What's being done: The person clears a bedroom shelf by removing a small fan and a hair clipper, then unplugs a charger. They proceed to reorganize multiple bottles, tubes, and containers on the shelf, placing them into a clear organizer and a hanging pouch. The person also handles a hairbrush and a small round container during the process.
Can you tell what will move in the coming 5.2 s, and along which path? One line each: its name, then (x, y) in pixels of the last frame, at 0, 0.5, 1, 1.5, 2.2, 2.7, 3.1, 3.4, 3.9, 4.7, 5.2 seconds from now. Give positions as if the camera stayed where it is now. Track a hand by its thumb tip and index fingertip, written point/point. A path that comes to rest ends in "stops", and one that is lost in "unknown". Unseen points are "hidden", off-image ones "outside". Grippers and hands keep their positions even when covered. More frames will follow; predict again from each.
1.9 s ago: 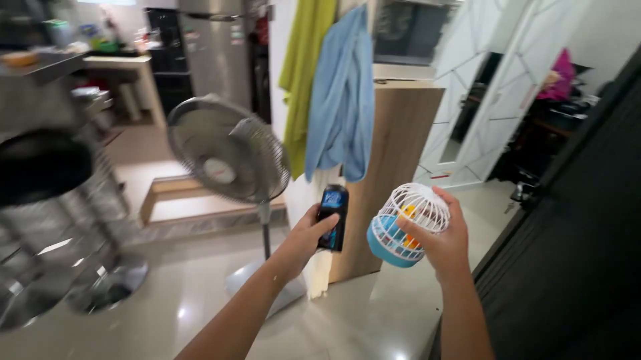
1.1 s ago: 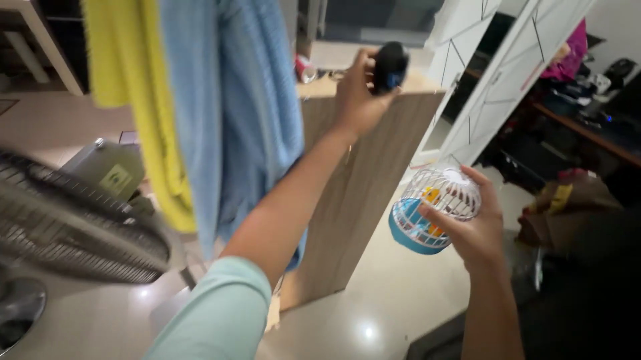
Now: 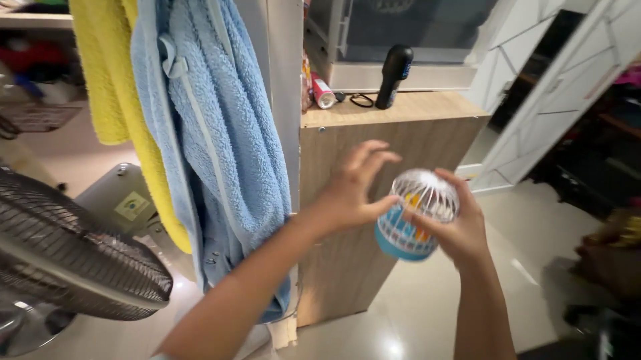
white and blue toy birdcage: (416, 214) (451, 83) (444, 78) hidden hidden hidden hidden hidden hidden hidden hidden
left hand: (394, 200)/(393, 155) (360, 178)/(354, 135) (375, 183)/(370, 122) outside outside unknown
right hand: (408, 216)/(435, 174) (435, 72)/(495, 29) (428, 73)/(505, 27) (446, 340)/(443, 335) unknown

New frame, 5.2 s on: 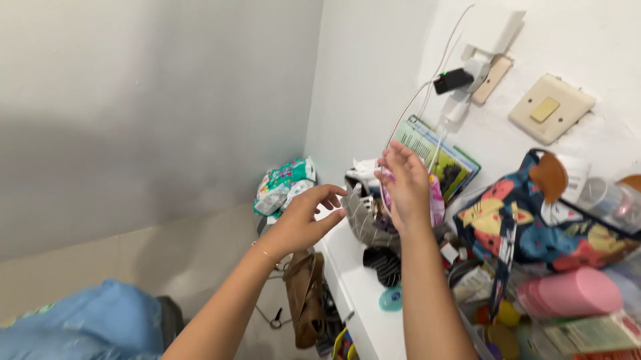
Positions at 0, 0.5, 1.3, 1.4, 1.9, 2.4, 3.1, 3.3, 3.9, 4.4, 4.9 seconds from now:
black charger with cable: (453, 81) (456, 88) (370, 92) (366, 94) (365, 98) (370, 102) (281, 113) (265, 146) (217, 267) outside outside
white charger with cable: (456, 109) (464, 110) (475, 111) (471, 115) (470, 107) (406, 129) (302, 117) (284, 147) (237, 251) (229, 349) outside
left hand: (342, 215)/(343, 198) (360, 156)/(363, 147) (371, 114)/(382, 130) (367, 115)/(378, 132) (371, 126)/(381, 134) (385, 126)/(396, 136) (285, 115)/(302, 135) (267, 145)/(285, 164) (236, 246)/(235, 262) (232, 338)/(234, 336) outside
right hand: (392, 156)/(391, 147) (475, 77)/(452, 87) (470, 105)/(484, 113) (472, 101)/(489, 103) (466, 110)/(479, 100) (404, 128)/(417, 116) (381, 206)/(380, 219) (371, 205)/(364, 217) (312, 291)/(322, 294) outside/(311, 355) outside

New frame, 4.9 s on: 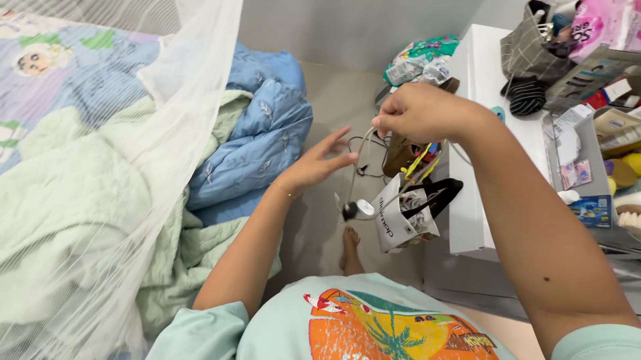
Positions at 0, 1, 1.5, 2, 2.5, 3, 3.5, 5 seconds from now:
black charger with cable: (350, 211) (313, 209) (299, 208) (330, 214) (369, 252) (406, 255) (421, 270) hidden
white charger with cable: (365, 209) (329, 212) (315, 213) (314, 222) (348, 241) (396, 247) (417, 259) hidden
white bag with black handles: (409, 212) (409, 212) (409, 212) (409, 212) (409, 212) (409, 212) (408, 216) (396, 221)
left hand: (354, 157)/(347, 131) (383, 174)/(375, 181) (331, 164)/(312, 184) (348, 176)/(342, 184) (329, 155)/(319, 165) (371, 236)/(376, 246) (390, 234)/(403, 221) (387, 247)/(387, 239)
right hand: (378, 125)/(386, 136) (356, 81)/(382, 103) (486, 126)/(494, 152) (357, 225)/(364, 178) (362, 207)/(367, 230) (422, 221)/(410, 231) (439, 260)/(434, 256) (401, 234)/(398, 238)

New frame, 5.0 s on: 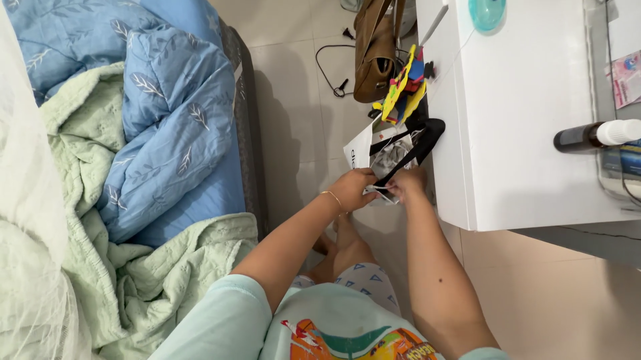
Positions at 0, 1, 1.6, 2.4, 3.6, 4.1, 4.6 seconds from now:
white bag with black handles: (384, 158) (387, 148) (400, 162) stops
teal oval container: (487, 10) (487, 10) (487, 10) (474, 4) outside (372, 20) (359, 93)
black striped sock bundle: outside outside outside outside outside (448, 32) (434, 97)
left hand: (376, 198)/(376, 187) (382, 181)/(381, 176) (406, 148)/(411, 120) (478, 38)/outside outside (375, 2)/(391, 2) (378, 66)/(377, 89)
right hand: (396, 166)/(393, 171) (387, 167)/(408, 156) (426, 228)/(422, 185) (544, 169)/(524, 147) (517, 15)/outside (455, 52)/(451, 13) (438, 93)/(438, 92)

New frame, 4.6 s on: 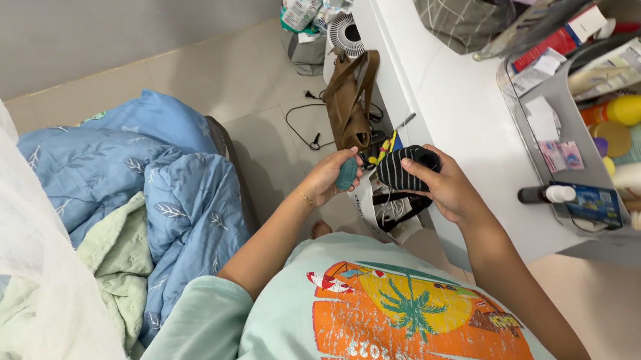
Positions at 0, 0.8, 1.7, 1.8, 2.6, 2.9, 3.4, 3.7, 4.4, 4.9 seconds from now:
teal oval container: (347, 172) (351, 137) (357, 201) (358, 199) (474, 192) (493, 181) (479, 150) (437, 62) (459, 51) (459, 51)
black striped sock bundle: (406, 169) (380, 137) (397, 239) (398, 229) (405, 229) stops
small dark bottle with white cap: (545, 194) (545, 194) (545, 194) (545, 194) (545, 194) (545, 197) (528, 187) (461, 103) (487, 76) (487, 76)
left hand: (355, 148)/(358, 164) (377, 137)/(372, 130) (360, 184)/(369, 190) (362, 182)/(370, 188) (461, 204)/(473, 173) (480, 193)/(488, 162) (459, 159)/(476, 132) (435, 74)/(435, 46) (431, 104)/(431, 81) outside
right hand: (407, 164)/(406, 161) (376, 159)/(389, 133) (401, 247)/(410, 238) (398, 239)/(408, 227) (470, 227)/(470, 217) (522, 198)/(542, 175) (514, 186)/(525, 174) (450, 108)/(460, 97) (482, 193)/(482, 170) outside

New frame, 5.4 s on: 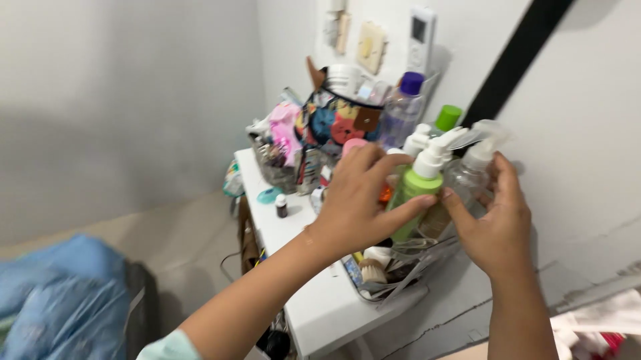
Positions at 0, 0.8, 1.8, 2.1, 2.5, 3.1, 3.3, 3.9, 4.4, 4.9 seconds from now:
green pump bottle: (416, 195) (405, 188) (267, 226) (284, 213) (292, 204) (280, 200) stops
clear spray bottle: (461, 188) (448, 164) (295, 240) (306, 223) (304, 214) stops
slim clear vial with black cap: (386, 235) (386, 235) (386, 235) (386, 235) (386, 235) (386, 235) (386, 235) (386, 223) (272, 235) (250, 308)
tan tube with white cap: hidden hidden (403, 202) (403, 202) (403, 202) (403, 202) (403, 202) (399, 189) (384, 228) (300, 249)
left hand: (427, 202)/(407, 159) (433, 170)/(411, 147) (274, 211)/(262, 204) (293, 205)/(283, 194) (296, 199)/(289, 185) (282, 233)/(271, 221) (334, 235)/(322, 216) (359, 212)/(352, 209) (231, 242)/(240, 240) (233, 275)/(238, 267)
right hand: (449, 189)/(491, 149) (427, 162)/(460, 120) (287, 253)/(301, 218) (303, 233)/(319, 206) (300, 225)/(321, 198) (318, 292)/(302, 275) (363, 285)/(353, 276) (397, 190)/(413, 187) (400, 231)/(405, 222) (298, 252)/(302, 244)

